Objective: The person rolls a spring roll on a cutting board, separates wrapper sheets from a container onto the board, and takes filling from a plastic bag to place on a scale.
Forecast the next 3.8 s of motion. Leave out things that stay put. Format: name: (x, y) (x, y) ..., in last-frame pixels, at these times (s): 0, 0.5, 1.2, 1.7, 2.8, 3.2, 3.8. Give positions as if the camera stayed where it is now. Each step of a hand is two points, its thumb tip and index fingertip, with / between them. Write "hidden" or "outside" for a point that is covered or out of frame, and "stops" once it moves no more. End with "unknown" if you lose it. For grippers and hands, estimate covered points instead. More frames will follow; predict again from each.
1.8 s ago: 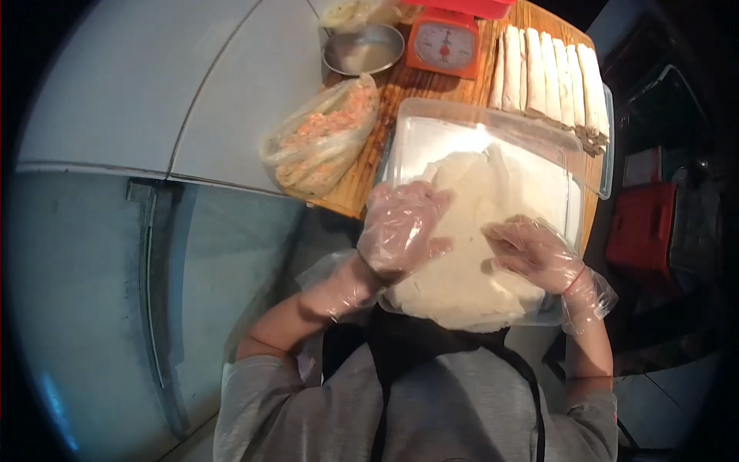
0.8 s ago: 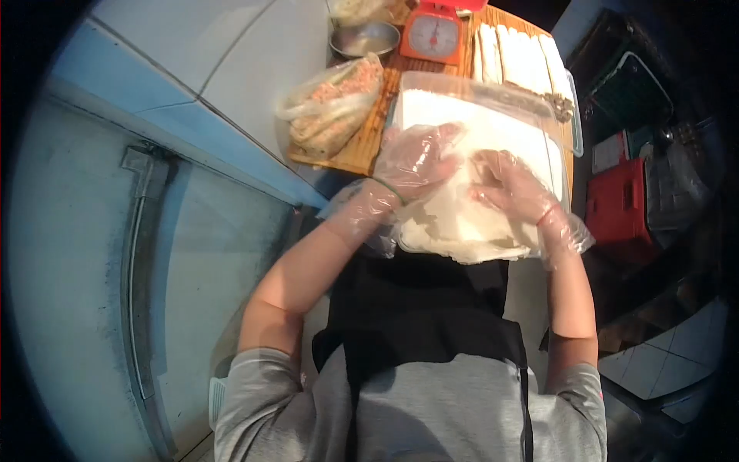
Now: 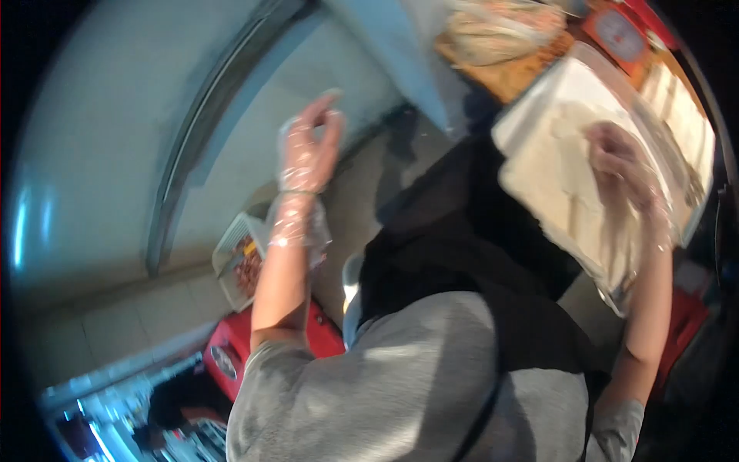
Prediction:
left hand: (339, 114)/(330, 96) (287, 158)/(282, 138) (335, 32)/(332, 14) (287, 42)/(285, 21) (505, 165)/(526, 147) (563, 235)/(569, 223) (621, 164)/(619, 155)

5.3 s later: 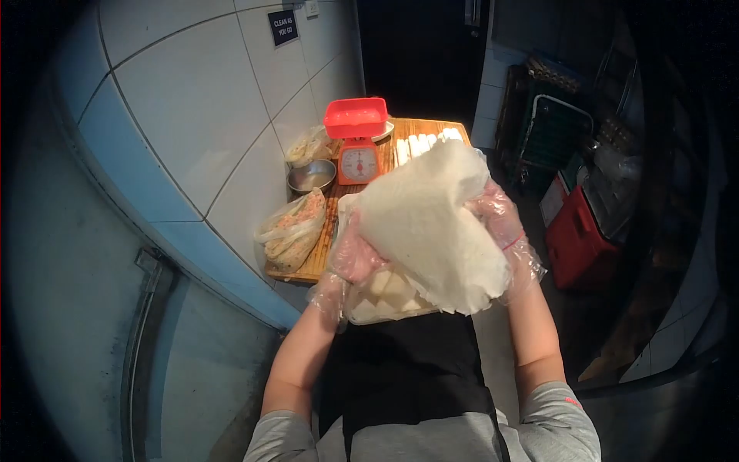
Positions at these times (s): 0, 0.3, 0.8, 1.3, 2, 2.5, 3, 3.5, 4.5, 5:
round white spring roll wrapper: (430, 225) (433, 219) (414, 247) (408, 245) (407, 245) (409, 240) (408, 242) (387, 234) (397, 226) (389, 235)
round white spring roll wrapper: (433, 225) (435, 220) (419, 247) (413, 245) (415, 244) (417, 239) (421, 241) (437, 245) (484, 253) (493, 244)
left hand: (358, 208)/(389, 210) (345, 205)/(368, 196) (365, 242)/(387, 242) (379, 282)/(387, 254) (382, 269)/(386, 252) (379, 267)/(376, 246) (387, 258)/(380, 227) (377, 252)/(362, 220) (349, 216)/(341, 220) (347, 196)/(343, 212)
right hand: (465, 204)/(454, 169) (482, 200)/(472, 164) (392, 288)/(392, 260) (392, 276)/(392, 269) (404, 256)/(402, 265) (414, 252)/(409, 258) (397, 262)/(402, 253) (454, 239)/(454, 224) (528, 257)/(528, 233) (540, 240)/(540, 220)

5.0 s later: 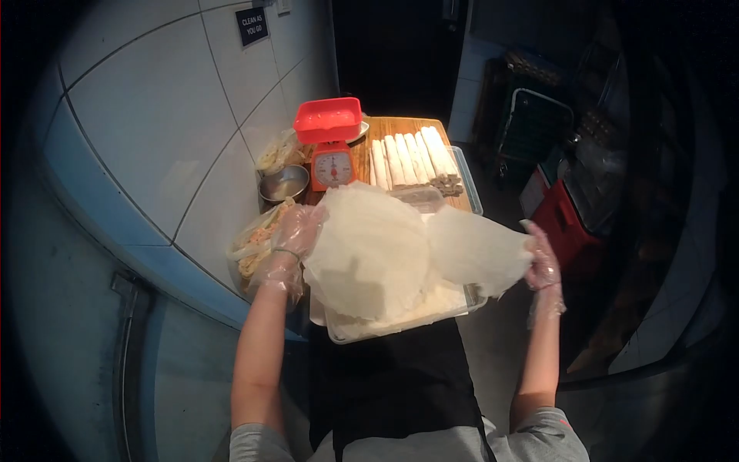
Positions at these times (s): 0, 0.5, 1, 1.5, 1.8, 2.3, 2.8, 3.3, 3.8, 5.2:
round white spring roll wrapper: (367, 251) (267, 223) (251, 208) (253, 248) stops
round white spring roll wrapper: (477, 249) (556, 242) (505, 247) (488, 239) (415, 249) (352, 234) (401, 243) (404, 205) (526, 237) (476, 202)
left hand: (321, 207)/(318, 223) (237, 166)/(256, 171) (240, 143)/(239, 144) (328, 236)/(333, 220) (337, 225)/(339, 217) (311, 180)/(338, 186) (377, 254)/(370, 226) (351, 226)/(351, 199) (368, 250)/(354, 225) (375, 224)/(373, 219)
right hand: (527, 244)/(526, 223) (571, 228)/(567, 203) (548, 233)/(540, 205) (506, 208)/(494, 175) (470, 217)/(461, 195) (368, 199)/(371, 169) (399, 169)/(396, 177) (439, 155)/(433, 163) (555, 172)/(546, 159) (477, 191)/(449, 148)

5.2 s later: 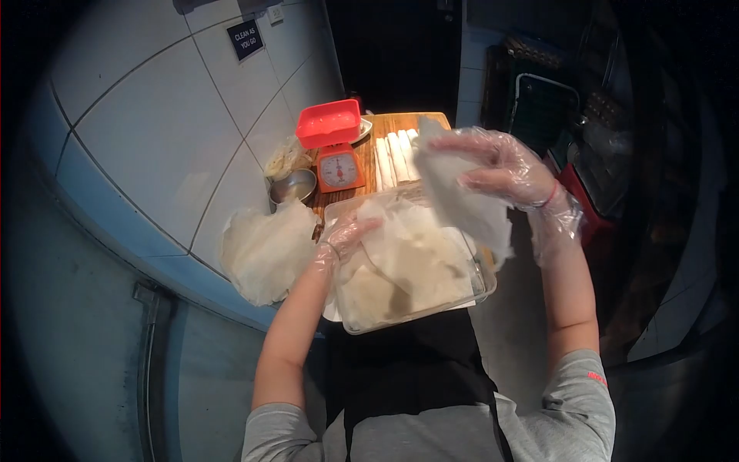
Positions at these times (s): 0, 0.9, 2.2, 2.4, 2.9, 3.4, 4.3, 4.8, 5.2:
round white spring roll wrapper: (464, 196) (402, 244) (399, 245) (402, 241) (384, 236) (327, 120) (331, 127) stops
stack of spring roll wrappers: (406, 275) (406, 275) (406, 275) (406, 275) (406, 275) (406, 275) (403, 276) (401, 254) (400, 263)
left hand: (380, 221)/(379, 216) (379, 230)/(360, 225) (374, 255)/(361, 204) (367, 278)/(382, 244) (354, 252)/(345, 218) (292, 123)/(279, 100) (387, 257)/(373, 249) (374, 224)/(358, 198) (396, 279)/(398, 269)
right hand: (463, 185)/(434, 145) (441, 234)/(426, 192) (438, 243)/(423, 213) (445, 251)/(432, 231) (433, 237)/(417, 210) (365, 106)/(357, 84) (425, 249)/(428, 235) (425, 208)/(428, 185) (423, 291)/(415, 258)

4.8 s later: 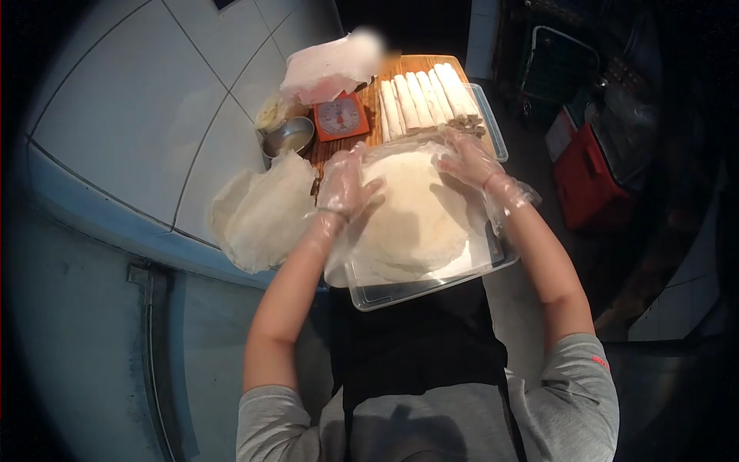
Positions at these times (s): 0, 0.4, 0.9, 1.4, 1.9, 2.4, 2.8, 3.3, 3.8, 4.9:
round white spring roll wrapper: hidden (412, 208) (412, 184) (407, 151) (411, 215) (407, 215) (407, 210) (411, 214) (410, 215) (408, 201)
left hand: (380, 178)/(362, 148) (407, 241)/(409, 230) (384, 248)/(383, 228) (420, 254)/(416, 242) (338, 186)/(364, 181) (369, 211)/(352, 187) (369, 211)/(350, 183) (370, 234)/(354, 187) (368, 235)/(352, 188) (395, 244)/(385, 221)
right hand: (440, 160)/(443, 133) (437, 256)/(428, 218) (445, 175)/(440, 181) (444, 148)/(438, 138) (404, 227)/(401, 218) (383, 232)/(384, 205) (386, 215)/(393, 210) (388, 231)/(392, 209) (397, 231)/(400, 226) (422, 228)/(403, 221)

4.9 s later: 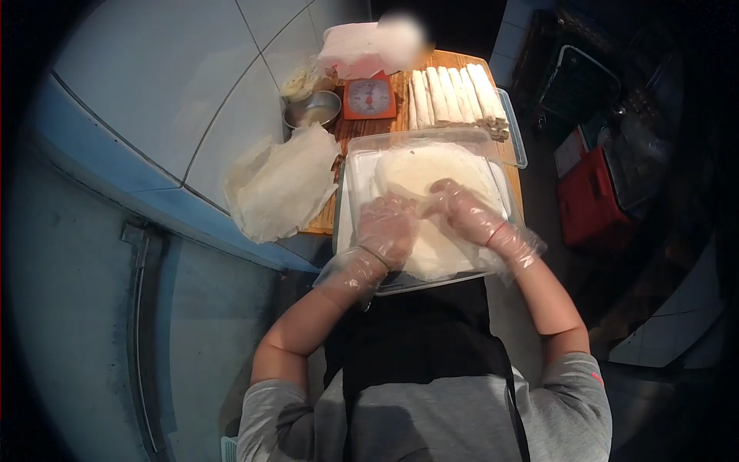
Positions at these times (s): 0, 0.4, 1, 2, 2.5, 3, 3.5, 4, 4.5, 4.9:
round white spring roll wrapper: (282, 184) (282, 184) (282, 184) (282, 184) (285, 186) (283, 101) (430, 202) (428, 196) (419, 186) (432, 169)
round white spring roll wrapper: (434, 191) (481, 153) (555, 125) (430, 208) (430, 208) (430, 208) hidden hidden hidden hidden
left hand: (416, 231)/(407, 207) (414, 225)/(407, 186) (433, 256)/(430, 186) (368, 176)/(345, 132) (259, 225)/(260, 227) (246, 85)/(262, 78) (370, 156)/(401, 164) (398, 225)/(401, 192) (382, 195)/(385, 185) (373, 163)/(369, 145)
right hand: (444, 220)/(425, 210) (508, 137)/(497, 128) (576, 122)/(562, 91) (483, 194)/(471, 149) (425, 241)/(407, 204) (425, 228)/(419, 185) (493, 191)/(480, 180) (416, 244)/(414, 202) (432, 198)/(436, 175) (502, 129)/(490, 119)

